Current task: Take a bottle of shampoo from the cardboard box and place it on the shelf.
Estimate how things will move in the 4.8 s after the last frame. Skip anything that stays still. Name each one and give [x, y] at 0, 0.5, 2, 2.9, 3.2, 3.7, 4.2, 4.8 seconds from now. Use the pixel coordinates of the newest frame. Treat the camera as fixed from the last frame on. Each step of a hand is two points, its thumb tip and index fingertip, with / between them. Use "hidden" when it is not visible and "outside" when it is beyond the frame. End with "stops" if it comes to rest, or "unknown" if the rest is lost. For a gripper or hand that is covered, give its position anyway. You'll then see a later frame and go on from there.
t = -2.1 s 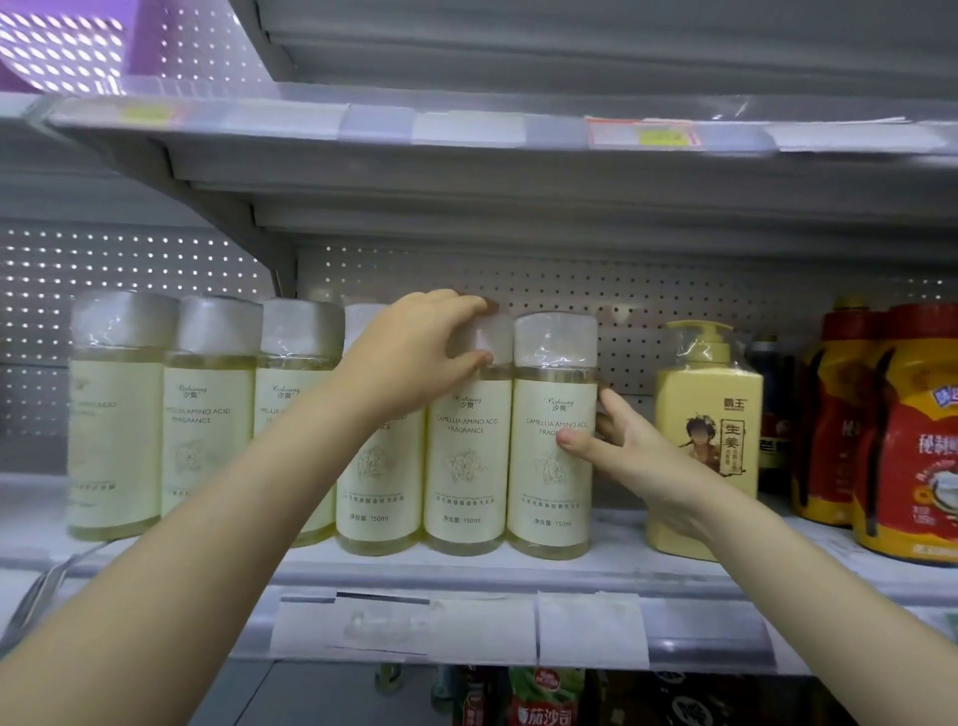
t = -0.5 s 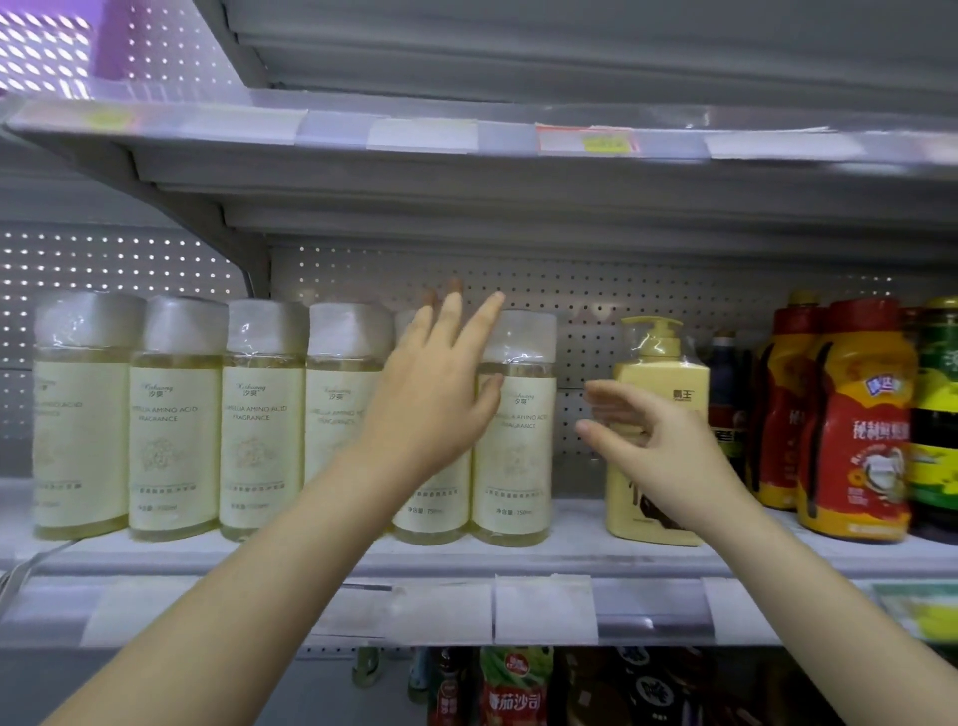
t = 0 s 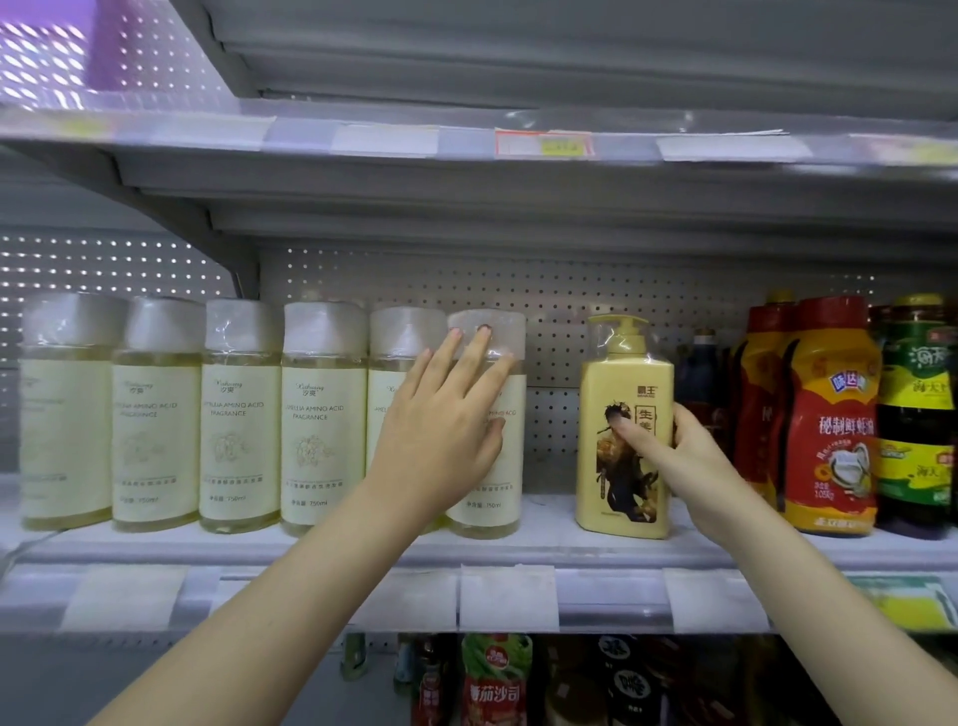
yellow pump shampoo bottle: [624, 434] [551, 379] outside outside outside outside outside outside
left hand: [493, 420]/[499, 361] [491, 376]/[506, 356] outside outside outside outside outside outside
right hand: [610, 421]/[624, 407] [556, 337]/[553, 327] outside outside outside outside outside outside

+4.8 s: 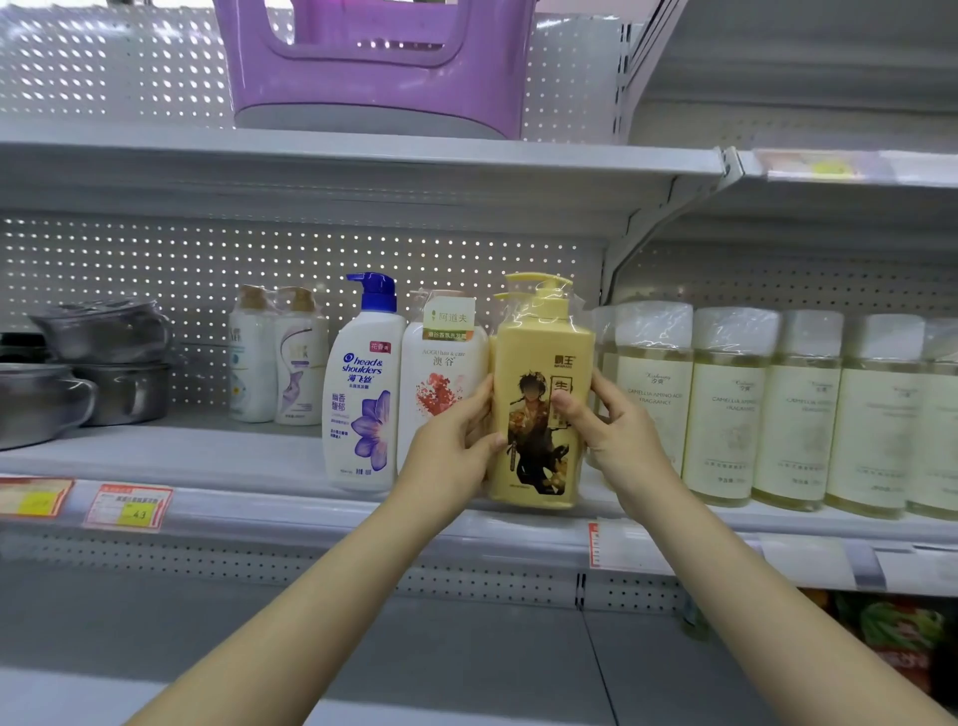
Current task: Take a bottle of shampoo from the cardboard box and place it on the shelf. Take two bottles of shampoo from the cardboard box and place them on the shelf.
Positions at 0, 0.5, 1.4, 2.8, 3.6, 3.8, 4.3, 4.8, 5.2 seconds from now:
yellow pump shampoo bottle: [540, 401] [539, 403] [537, 400] [534, 408] [534, 406] [534, 406] [528, 418] [528, 418] hidden
left hand: [494, 440]/[493, 373] [518, 460]/[498, 365] [525, 444]/[491, 355] [506, 467]/[499, 390] [503, 473]/[500, 396] [504, 470]/[499, 406] [542, 505]/[540, 453] outside outside
right hand: [553, 391]/[557, 353] [554, 393]/[554, 363] [550, 403]/[548, 364] [564, 360]/[536, 357] [557, 366]/[519, 380] [557, 360]/[542, 370] [632, 478]/[612, 443] outside outside

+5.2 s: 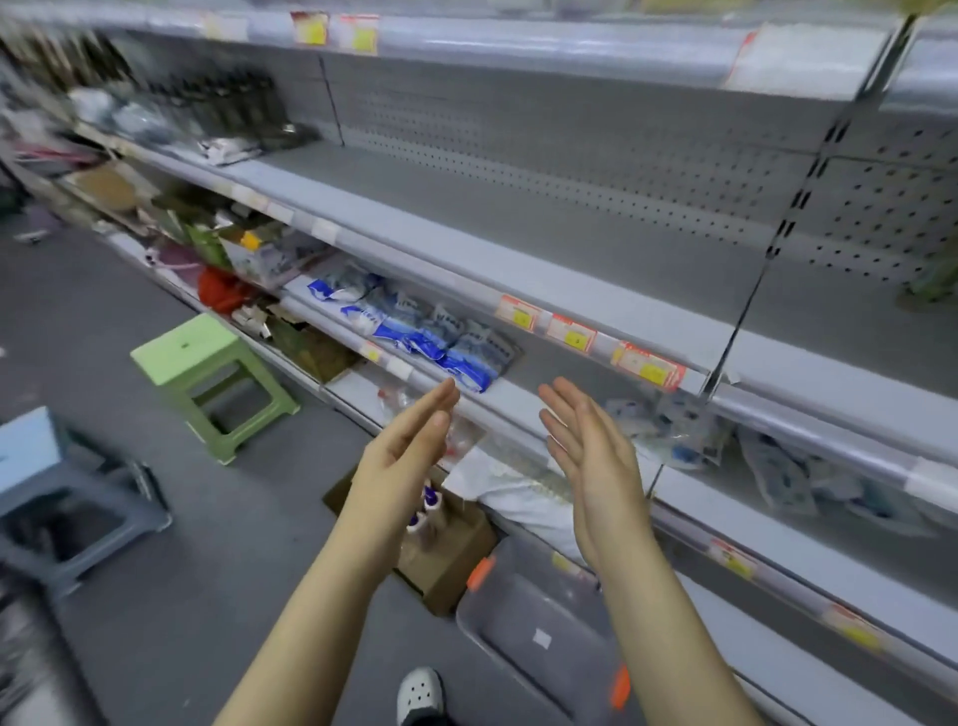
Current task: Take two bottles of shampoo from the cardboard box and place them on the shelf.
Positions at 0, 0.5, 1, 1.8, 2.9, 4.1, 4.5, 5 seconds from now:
white Head & Shoulders bottle with blue pump: [433, 506] [433, 506] [433, 506] [433, 506] [433, 506] [434, 526] [434, 524] [402, 473]
white Head & Shoulders bottle with blue pump: [416, 530] [416, 530] [416, 530] [416, 530] [414, 533] [411, 557] [407, 553] [388, 488]
left hand: [449, 419]/[458, 381] [245, 446]/[267, 418] [163, 437]/[186, 418] [292, 422]/[300, 414] [393, 509]/[396, 501] [390, 535]/[396, 521] [390, 531]/[390, 517] [358, 454]/[357, 444]
right hand: [576, 397]/[552, 377] [357, 417]/[342, 405] [269, 418]/[260, 406] [367, 416]/[363, 413] [418, 485]/[422, 485] [429, 526]/[429, 513] [430, 520]/[436, 504] [390, 456]/[404, 449]

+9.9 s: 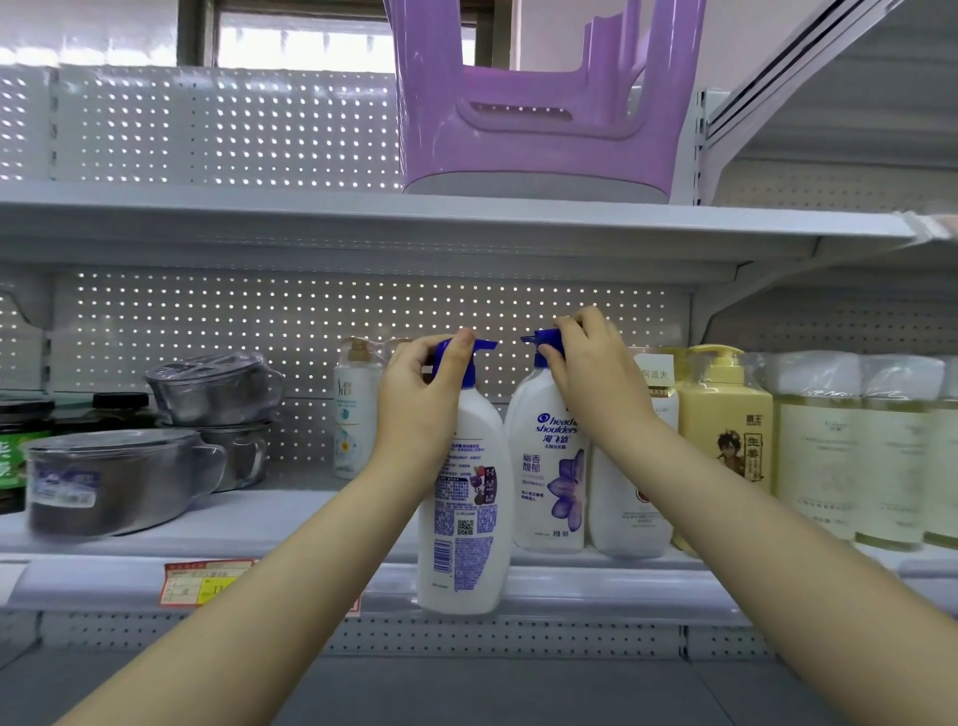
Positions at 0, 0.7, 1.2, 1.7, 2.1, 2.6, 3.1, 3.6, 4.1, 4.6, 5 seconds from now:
white Head & Shoulders bottle with blue pump: [548, 454] [567, 443] [567, 443] [567, 443] hidden hidden hidden hidden hidden hidden hidden
white Head & Shoulders bottle with blue pump: [465, 489] [491, 484] [533, 491] [534, 489] [561, 461] [557, 432] [562, 441] [566, 438] [562, 446] [555, 455] [553, 457]
left hand: [472, 322]/[480, 341] [480, 310]/[485, 339] [507, 348]/[505, 354] [562, 362]/[486, 360] [522, 441]/[525, 432] [541, 420]/[512, 398] [546, 427]/[523, 408] [547, 427]/[537, 418] [548, 436]/[538, 423] [545, 447]/[534, 433] [503, 418]/[507, 411]
right hand: [546, 343]/[561, 336] [534, 459]/[517, 454] [553, 506]/[540, 461] [483, 548]/[545, 417] [549, 511]/[547, 426] [564, 446]/[589, 307] [565, 451]/[584, 299] [570, 449]/[588, 302] [561, 452]/[588, 301] [560, 455]/[565, 323] [561, 454]/[548, 357]

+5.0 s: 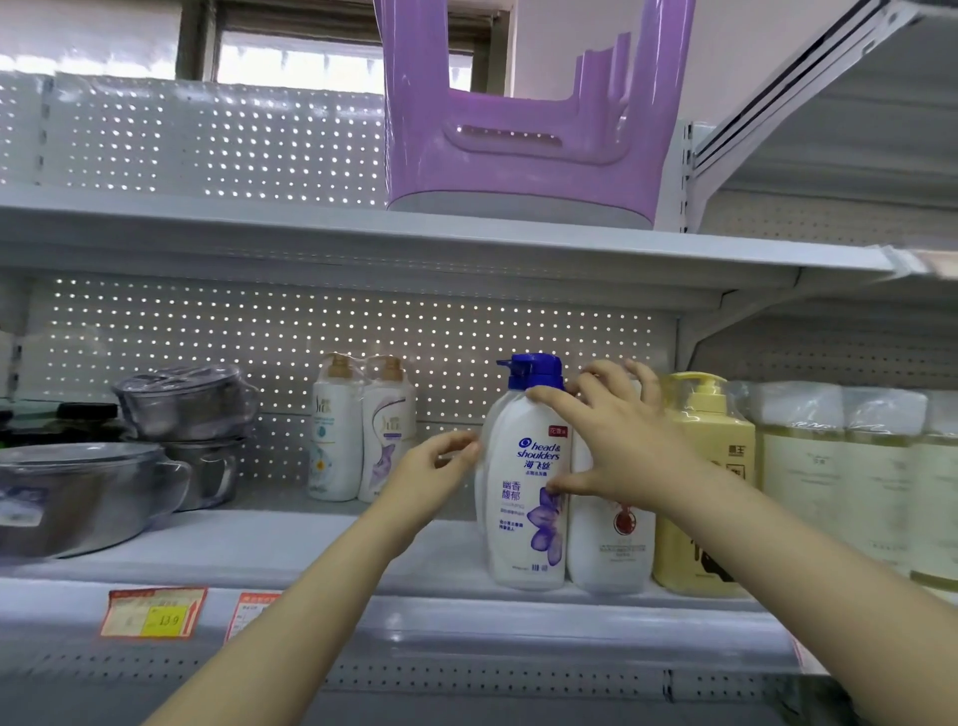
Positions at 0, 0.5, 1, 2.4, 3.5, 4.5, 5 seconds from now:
left hand: [480, 441]/[485, 434] [502, 441]/[492, 422] [512, 452]/[492, 410] [507, 438]/[502, 415] [459, 400]/[456, 387] outside/[87, 639] outside
right hand: [538, 481]/[527, 379] [536, 479]/[526, 381] [539, 480]/[528, 382] [539, 494]/[526, 384] [553, 438]/[550, 383] [270, 703]/[246, 658] outside

